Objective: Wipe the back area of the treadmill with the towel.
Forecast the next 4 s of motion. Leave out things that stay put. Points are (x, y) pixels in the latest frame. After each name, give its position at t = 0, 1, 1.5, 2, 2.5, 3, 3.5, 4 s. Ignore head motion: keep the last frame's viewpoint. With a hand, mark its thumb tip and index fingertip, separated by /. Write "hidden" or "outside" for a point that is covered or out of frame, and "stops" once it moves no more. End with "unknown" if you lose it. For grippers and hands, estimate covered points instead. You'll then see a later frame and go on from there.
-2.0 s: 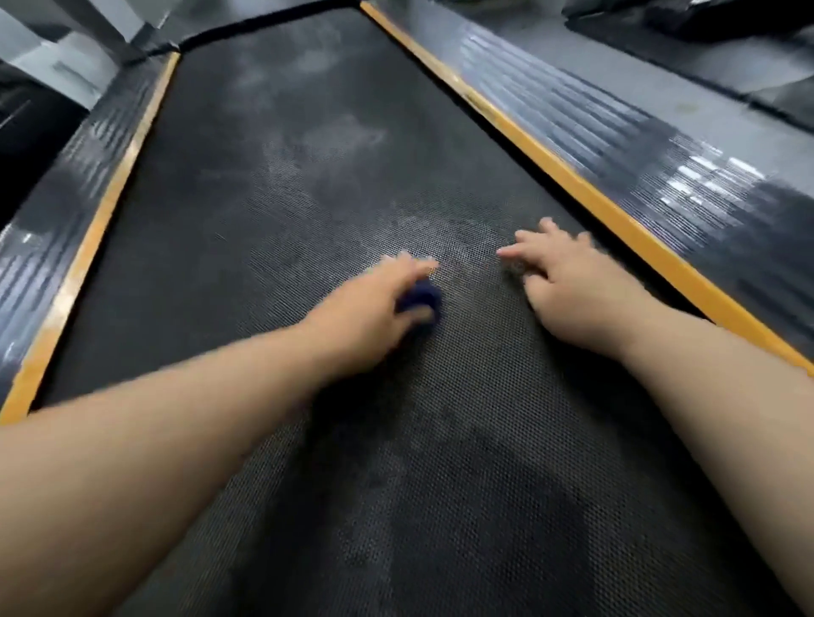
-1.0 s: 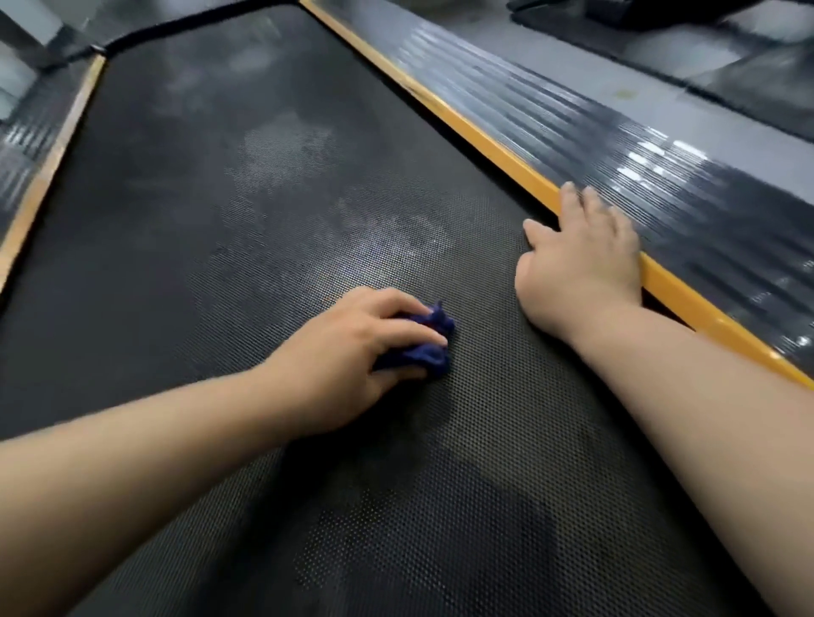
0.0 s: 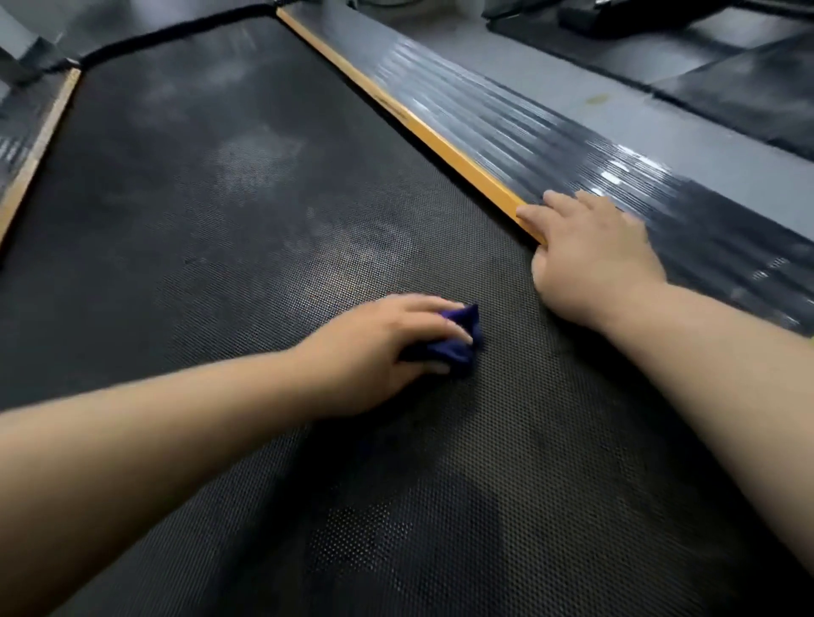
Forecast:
blue towel: (452, 338) (442, 294) (442, 309) (467, 304) (501, 288) (489, 241) (468, 198) (439, 209)
left hand: (448, 371)/(474, 345) (441, 316)/(462, 281) (452, 331)/(472, 292) (466, 316)/(483, 290) (492, 302)/(514, 292) (485, 253)/(504, 238) (460, 215)/(482, 192) (359, 277)/(324, 231)
right hand: (542, 245)/(520, 198) (544, 247)/(519, 195) (545, 253)/(519, 192) (533, 241)/(522, 200) (521, 202)/(504, 183) (528, 201)/(506, 181) (527, 200)/(502, 177) (414, 261)/(408, 215)

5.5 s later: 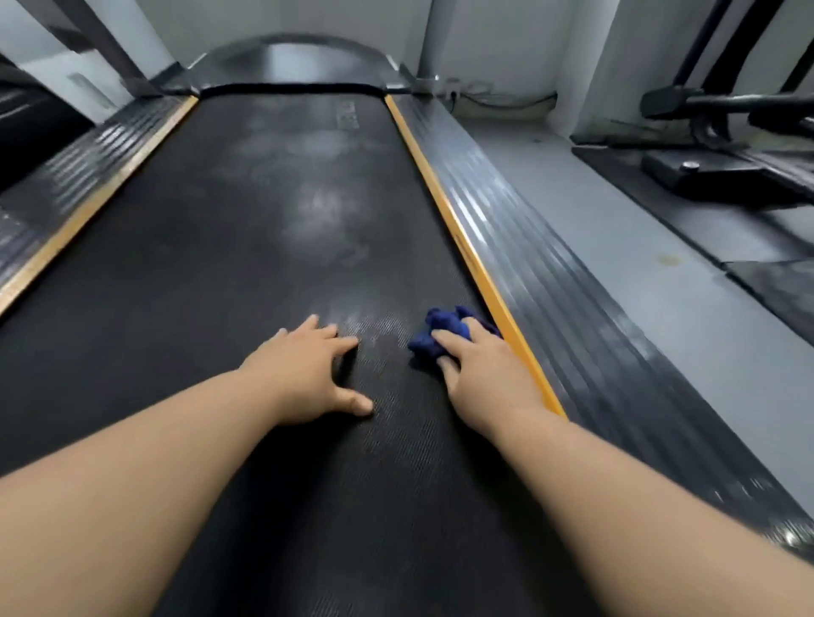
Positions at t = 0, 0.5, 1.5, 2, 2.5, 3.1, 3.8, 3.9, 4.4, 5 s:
blue towel: (445, 332) (412, 267) (480, 460) (519, 561) (489, 566) (419, 477) (463, 611) outside outside outside
left hand: (376, 406)/(361, 331) (368, 357)/(347, 304) outside/(397, 487) outside/(396, 482) outside/(364, 479) outside/(344, 482) outside/(342, 520) outside/(349, 555) outside outside
right hand: (435, 355)/(428, 335) (425, 275)/(418, 242) (475, 457)/(471, 433) (548, 565)/(497, 530) (503, 602)/(487, 556) (434, 476)/(409, 452) outside/(456, 593) outside outside outside

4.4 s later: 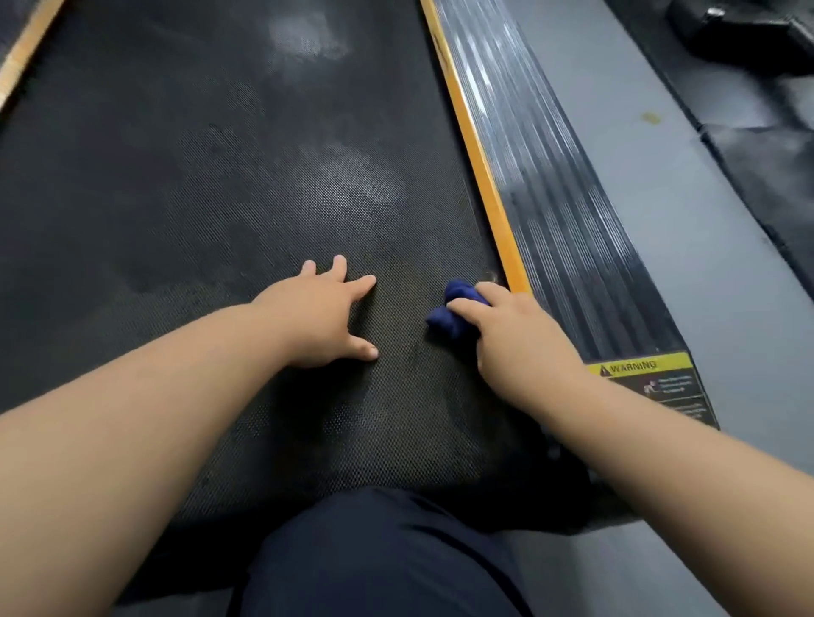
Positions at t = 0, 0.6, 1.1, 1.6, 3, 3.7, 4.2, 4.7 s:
blue towel: (454, 312) (437, 321) (414, 295) (371, 286) (347, 328) (314, 337) (223, 341) (186, 275)
left hand: (380, 353)/(375, 269) (376, 350)/(368, 269) (318, 323)/(324, 267) (263, 333)/(273, 275) (344, 351)/(349, 328) (316, 355)/(324, 322) (100, 330)/(99, 287) (54, 331)/(56, 286)
right hand: (472, 322)/(446, 294) (436, 342)/(432, 312) (418, 306)/(397, 279) (367, 277)/(364, 253) (446, 295)/(422, 258) (383, 276)/(356, 250) (212, 344)/(204, 334) (170, 272)/(171, 264)

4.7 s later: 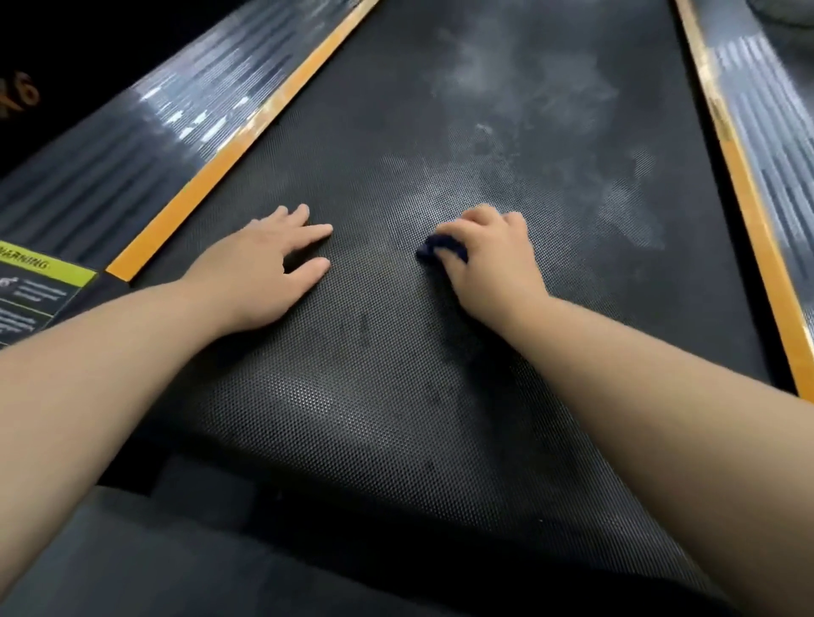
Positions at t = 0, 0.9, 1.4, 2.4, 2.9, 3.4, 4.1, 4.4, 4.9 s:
blue towel: (439, 249) (396, 264) (375, 223) (359, 208) (330, 207) (301, 202) (266, 196) (249, 197) (206, 224)
left hand: (326, 256)/(335, 218) (319, 266)/(329, 222) (292, 257)/(292, 221) (259, 248)/(243, 204) (214, 242)/(219, 206) (208, 241)/(221, 208) (162, 209)/(172, 179) (160, 212)/(172, 170) (155, 213)/(173, 172)
right hand: (431, 241)/(426, 234) (408, 267)/(396, 242) (387, 228)/(373, 206) (376, 209)/(353, 189) (334, 210)/(331, 190) (306, 198)/(290, 180) (256, 197)/(244, 172) (249, 192)/(230, 174) (195, 231)/(184, 214)

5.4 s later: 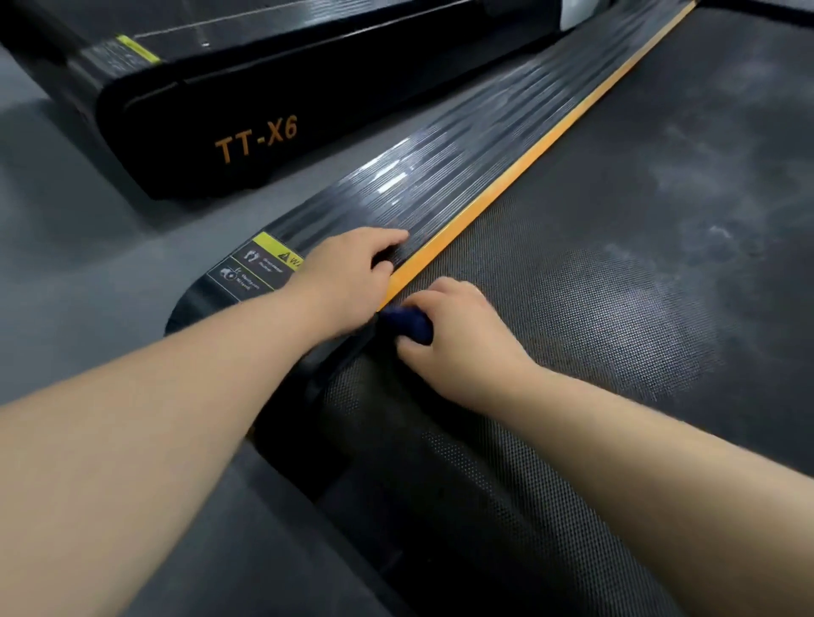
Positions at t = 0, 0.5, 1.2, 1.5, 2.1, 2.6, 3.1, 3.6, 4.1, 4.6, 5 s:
blue towel: (408, 324) (410, 312) (453, 279) (417, 316) (538, 329) (481, 332) (434, 293) (366, 402) (382, 450) (377, 384) (528, 467)
left hand: (385, 255)/(407, 223) (356, 269)/(385, 253) (358, 268)/(384, 255) (362, 269)/(387, 256) (358, 271)/(386, 257) (358, 273)/(384, 259) (359, 271)/(388, 254) (368, 295)/(406, 271) (344, 462)/(389, 444) (360, 440)/(396, 407) (515, 490)/(567, 453)
right hand: (396, 324)/(398, 306) (400, 307)/(401, 294) (460, 278)/(457, 258) (434, 319)/(425, 287) (540, 339)/(545, 315) (479, 339)/(486, 318) (427, 291)/(428, 266) (345, 428)/(379, 356) (482, 582)/(596, 482) (625, 554)/(672, 516) (651, 570)/(672, 518)

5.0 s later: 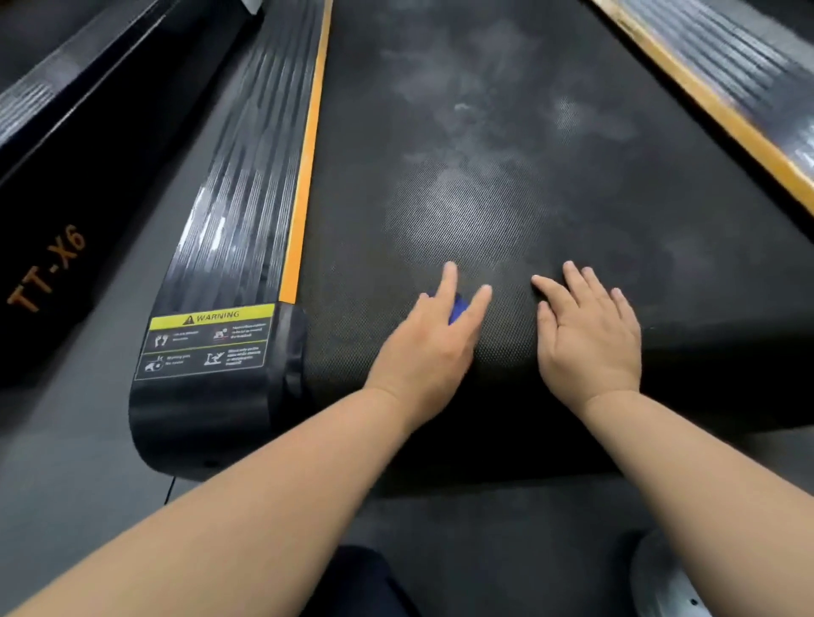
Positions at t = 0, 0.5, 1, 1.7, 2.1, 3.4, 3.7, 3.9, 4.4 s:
blue towel: (455, 309) (454, 306) (452, 303) (513, 301) (495, 319) (498, 215) (534, 305) (493, 325) (464, 318)
left hand: (457, 325)/(468, 285) (452, 333)/(461, 318) (453, 330)/(464, 315) (499, 317)/(525, 285) (490, 330)/(511, 303) (504, 217)/(502, 199) (530, 311)/(534, 257) (375, 274)/(356, 212) (303, 322)/(298, 287)
right hand: (545, 306)/(540, 276) (599, 299)/(610, 269) (607, 296)/(609, 268) (611, 297)/(607, 268) (612, 298)/(609, 269) (608, 299)/(605, 272) (607, 293)/(600, 268) (521, 299)/(524, 276) (456, 330)/(460, 318)

